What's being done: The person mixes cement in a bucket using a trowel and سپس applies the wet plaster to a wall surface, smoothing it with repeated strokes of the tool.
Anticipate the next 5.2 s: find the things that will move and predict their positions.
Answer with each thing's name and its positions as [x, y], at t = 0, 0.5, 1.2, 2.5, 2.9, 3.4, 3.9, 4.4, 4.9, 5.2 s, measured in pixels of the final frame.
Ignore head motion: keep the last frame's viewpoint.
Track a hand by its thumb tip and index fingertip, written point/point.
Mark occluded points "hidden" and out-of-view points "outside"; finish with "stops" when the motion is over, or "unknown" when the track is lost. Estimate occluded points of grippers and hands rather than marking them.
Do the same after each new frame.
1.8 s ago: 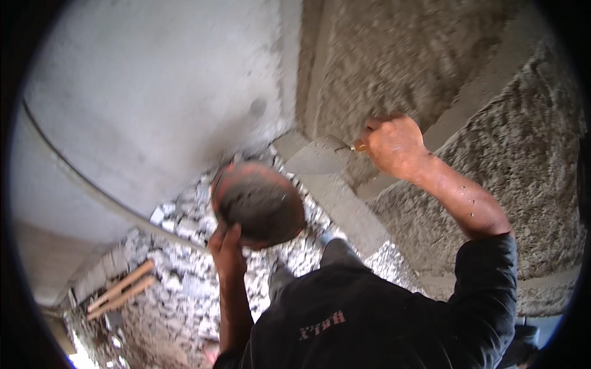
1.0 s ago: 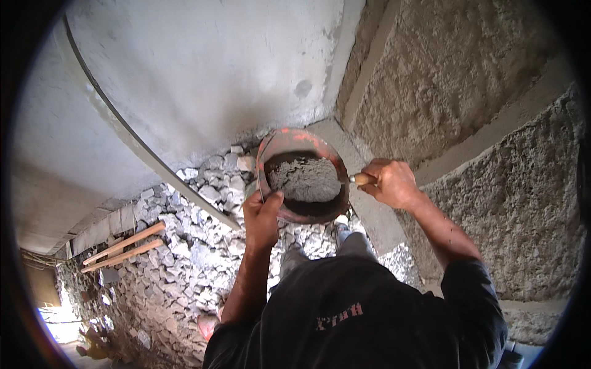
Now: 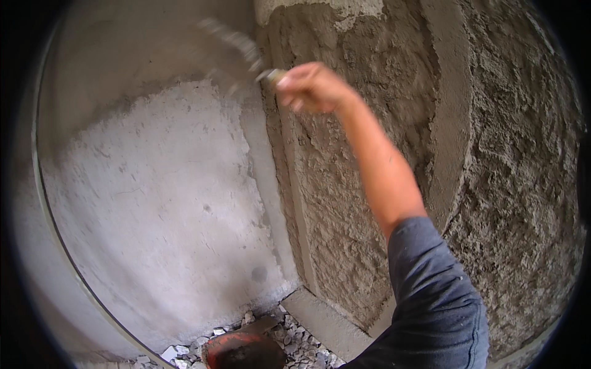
orange mortar bucket: [245, 352] [255, 360] outside [255, 357] outside outside outside outside [246, 360] [259, 358]
wooden-handled trowel: [248, 63] [376, 239] outside [303, 6] [422, 190] outside outside outside [252, 21] [465, 39]
right hand: [284, 84]/[284, 86] [408, 261]/[416, 254] outside [330, 25]/[331, 33] [459, 220]/[464, 215] [325, 364]/[328, 360] outside outside/[297, 365] [310, 50]/[307, 52] [478, 63]/[481, 74]

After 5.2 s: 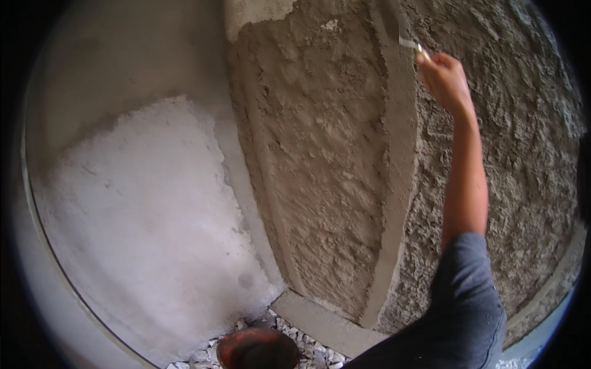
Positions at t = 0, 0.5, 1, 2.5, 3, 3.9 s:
orange mortar bucket: [258, 350] [275, 364] outside [243, 363] outside [230, 362]
wooden-handled trowel: [406, 42] [314, 346] outside [302, 321] outside [292, 63]
left hand: outside/[241, 367] outside outside outside outside outside
right hand: [418, 60]/[422, 69] [345, 336]/[345, 331] outside [319, 326]/[321, 324] outside/[295, 364] [337, 86]/[336, 89]

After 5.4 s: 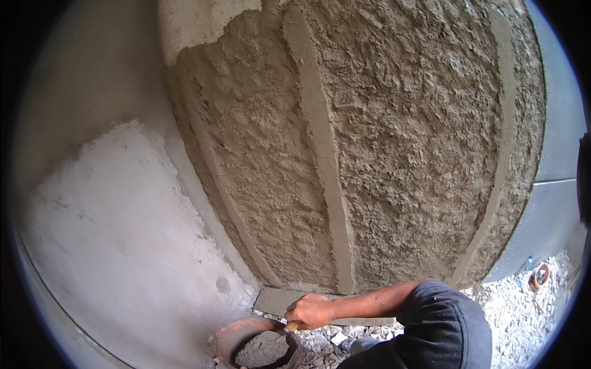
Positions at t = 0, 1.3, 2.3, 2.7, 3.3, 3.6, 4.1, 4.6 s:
orange mortar bucket: [258, 345] [223, 315] [216, 326] [208, 317] [202, 310] [201, 309] [198, 308] [202, 289]
wooden-handled trowel: [279, 337] [245, 25] [251, 331] [234, 314] [137, 211] [119, 110] [238, 102] [213, 277]
left hand: outside/[241, 363] [235, 346]/[241, 349] [212, 335]/[217, 339] [198, 335]/[201, 334] [197, 326]/[201, 329] [224, 351]/[224, 354] [195, 329]/[199, 333] [190, 300]/[192, 302]
right hand: [296, 327]/[297, 320] [253, 33]/[257, 37] [261, 325]/[261, 319] [252, 307]/[250, 301] [161, 199]/[161, 190] [142, 101]/[143, 101] [247, 110]/[250, 111] [228, 267]/[226, 266]

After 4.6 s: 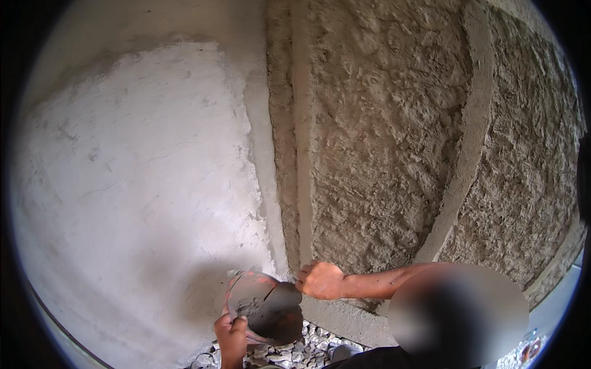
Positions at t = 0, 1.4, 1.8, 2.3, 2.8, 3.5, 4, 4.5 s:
orange mortar bucket: [263, 308] [209, 319] [212, 312] [215, 304] [231, 284] [240, 262] [248, 256] [228, 265]
wooden-handled trowel: [284, 295] [179, 185] [207, 15] [358, 83] [258, 259] [259, 262] [251, 200] [197, 62]
left hand: [242, 320]/[244, 322] [197, 348]/[199, 344] [207, 354]/[204, 353] [212, 334]/[213, 335] [217, 294]/[220, 300] [225, 276]/[229, 281] [228, 272]/[231, 274] [217, 296]/[221, 299]
right hand: [311, 286]/[307, 284] [225, 177]/[226, 163] [248, 15]/[249, 19] [370, 91]/[375, 95] [285, 248]/[283, 246] [291, 252]/[286, 246] [283, 195]/[278, 188] [234, 64]/[231, 63]

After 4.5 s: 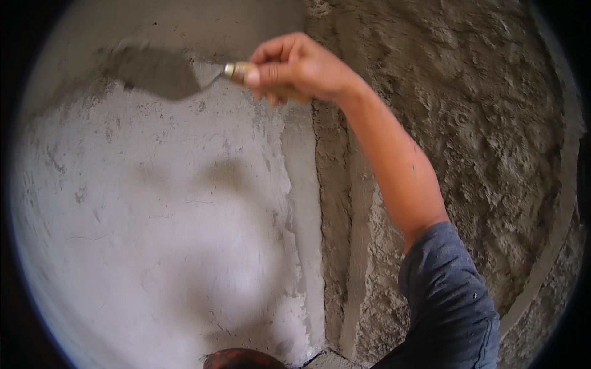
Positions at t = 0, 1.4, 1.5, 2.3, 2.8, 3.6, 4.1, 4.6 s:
orange mortar bucket: [244, 360] outside outside hidden hidden hidden hidden hidden
wooden-handled trowel: [185, 76] outside outside outside hidden hidden hidden hidden
right hand: [249, 79]/[248, 82] outside outside unknown

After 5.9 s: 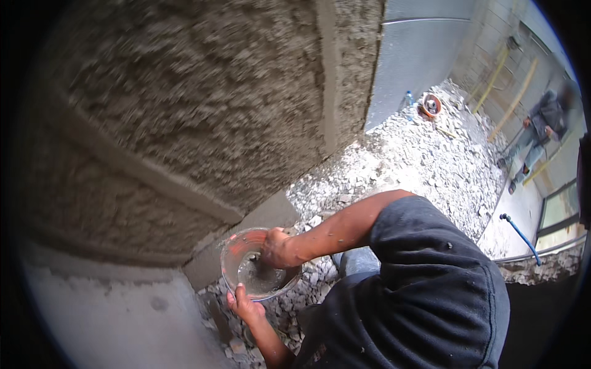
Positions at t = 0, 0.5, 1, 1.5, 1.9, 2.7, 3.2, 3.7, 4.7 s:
orange mortar bucket: [259, 264] [343, 155] [384, 115] [385, 92] [393, 99] [446, 114] [462, 119] [457, 121] [466, 112]
wooden-handled trowel: [262, 266] [355, 157] [397, 122] [389, 92] [400, 95] [426, 107] [454, 122] [420, 90] [456, 117]
left hand: [239, 286]/[234, 281] [318, 164]/[317, 157] [369, 118]/[369, 117] [377, 96]/[376, 95] [394, 111]/[391, 110] [453, 127]/[453, 127] [470, 131]/[474, 133] [473, 131]/[473, 132] [478, 126]/[481, 126]
right hand: [274, 255]/[272, 252] [377, 160]/[377, 162] [412, 120]/[415, 123] [403, 84]/[404, 87] [403, 85]/[400, 86] [421, 90]/[418, 90] [451, 107]/[444, 108] [419, 75]/[418, 78] [453, 104]/[448, 105]

